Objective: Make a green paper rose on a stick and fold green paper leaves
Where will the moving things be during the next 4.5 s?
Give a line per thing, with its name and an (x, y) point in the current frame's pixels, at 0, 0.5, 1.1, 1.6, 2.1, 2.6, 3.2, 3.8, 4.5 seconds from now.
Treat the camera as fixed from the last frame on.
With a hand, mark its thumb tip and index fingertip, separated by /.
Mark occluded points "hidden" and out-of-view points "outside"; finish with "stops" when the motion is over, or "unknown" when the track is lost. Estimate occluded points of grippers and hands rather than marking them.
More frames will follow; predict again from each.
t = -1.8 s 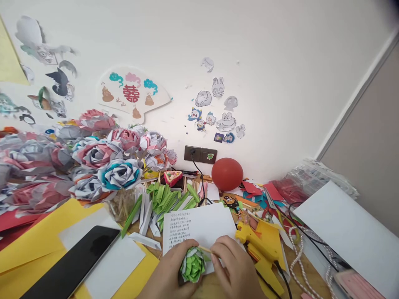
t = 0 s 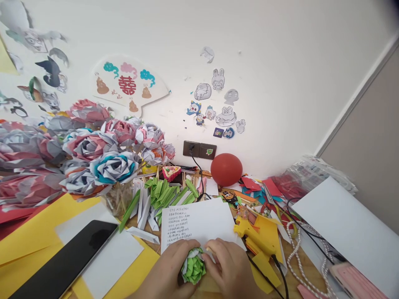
thin wooden stick: (211, 252) (208, 256) (207, 257) (212, 249) (209, 258) (210, 253) (211, 253) (210, 259) (208, 262)

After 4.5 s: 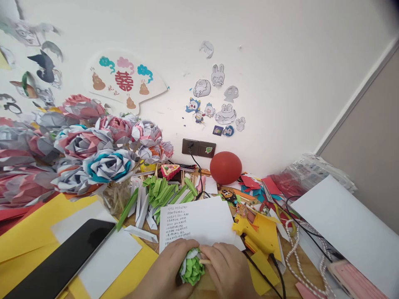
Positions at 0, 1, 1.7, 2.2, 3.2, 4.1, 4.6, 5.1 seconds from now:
green and white paper rose: (192, 267) (189, 254) (187, 253) (192, 261) (196, 275) (195, 287) (199, 260) (189, 266)
thin wooden stick: (206, 262) (217, 248) (209, 235) (210, 235) (210, 244) (209, 252) (219, 234) (214, 241)
left hand: (184, 275)/(198, 248) (188, 264)/(193, 235) (189, 266)/(186, 233) (190, 286)/(198, 244) (199, 256)/(199, 256) (202, 267)/(191, 270) (194, 268)/(199, 239) (190, 279)/(196, 239)
right hand: (209, 256)/(201, 252) (217, 247)/(209, 234) (209, 242)/(202, 233) (204, 236)/(203, 235) (200, 256)/(197, 246) (199, 272)/(199, 265) (206, 244)/(209, 243) (203, 253)/(201, 249)

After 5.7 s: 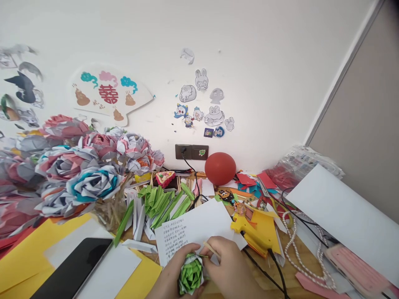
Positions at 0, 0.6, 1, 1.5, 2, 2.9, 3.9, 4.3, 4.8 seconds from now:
green and white paper rose: (191, 274) (190, 275) (191, 276) (188, 271) (184, 267) (189, 265) (192, 271) stops
thin wooden stick: (213, 250) (214, 249) (214, 248) (208, 260) (214, 258) (206, 251) (205, 254) (205, 254) (203, 262)
left hand: (192, 283)/(198, 249) (194, 277)/(196, 247) (194, 278)/(199, 250) (193, 273)/(195, 249) (191, 269)/(191, 248) (191, 279)/(190, 238) (193, 279)/(200, 248) stops
right hand: (209, 260)/(200, 259) (207, 259)/(197, 254) (205, 258)/(200, 260) (204, 264)/(194, 268) (211, 266)/(195, 265) (205, 253)/(196, 253) (203, 255)/(199, 260) (203, 251)/(203, 261) (205, 255)/(202, 260)

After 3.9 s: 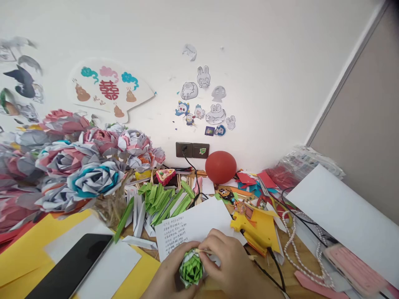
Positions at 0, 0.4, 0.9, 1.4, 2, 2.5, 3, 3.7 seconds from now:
thin wooden stick: (205, 251) (205, 251) (203, 259) (203, 253) (204, 257) (202, 259) (211, 242) (213, 239)
right hand: (203, 252)/(199, 257) (203, 249)/(203, 258) (205, 252)/(202, 257) (205, 249)/(202, 251) (206, 248)/(204, 252) (206, 248)/(203, 255) (204, 247)/(202, 252) (210, 239)/(206, 249)

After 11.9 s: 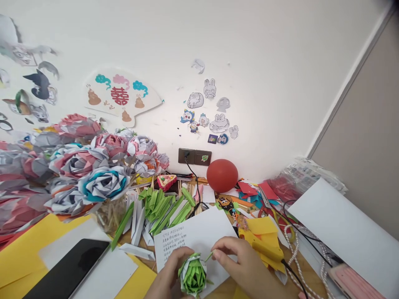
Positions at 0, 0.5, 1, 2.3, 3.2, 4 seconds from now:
green and white paper rose: (193, 275) (195, 278) (203, 292) outside (191, 276) (190, 285)
right hand: (213, 253)/(211, 259) (210, 264)/(212, 264) (203, 279)/(209, 275) (201, 297)/(204, 288) (201, 264)/(212, 266) (202, 274)/(201, 277)

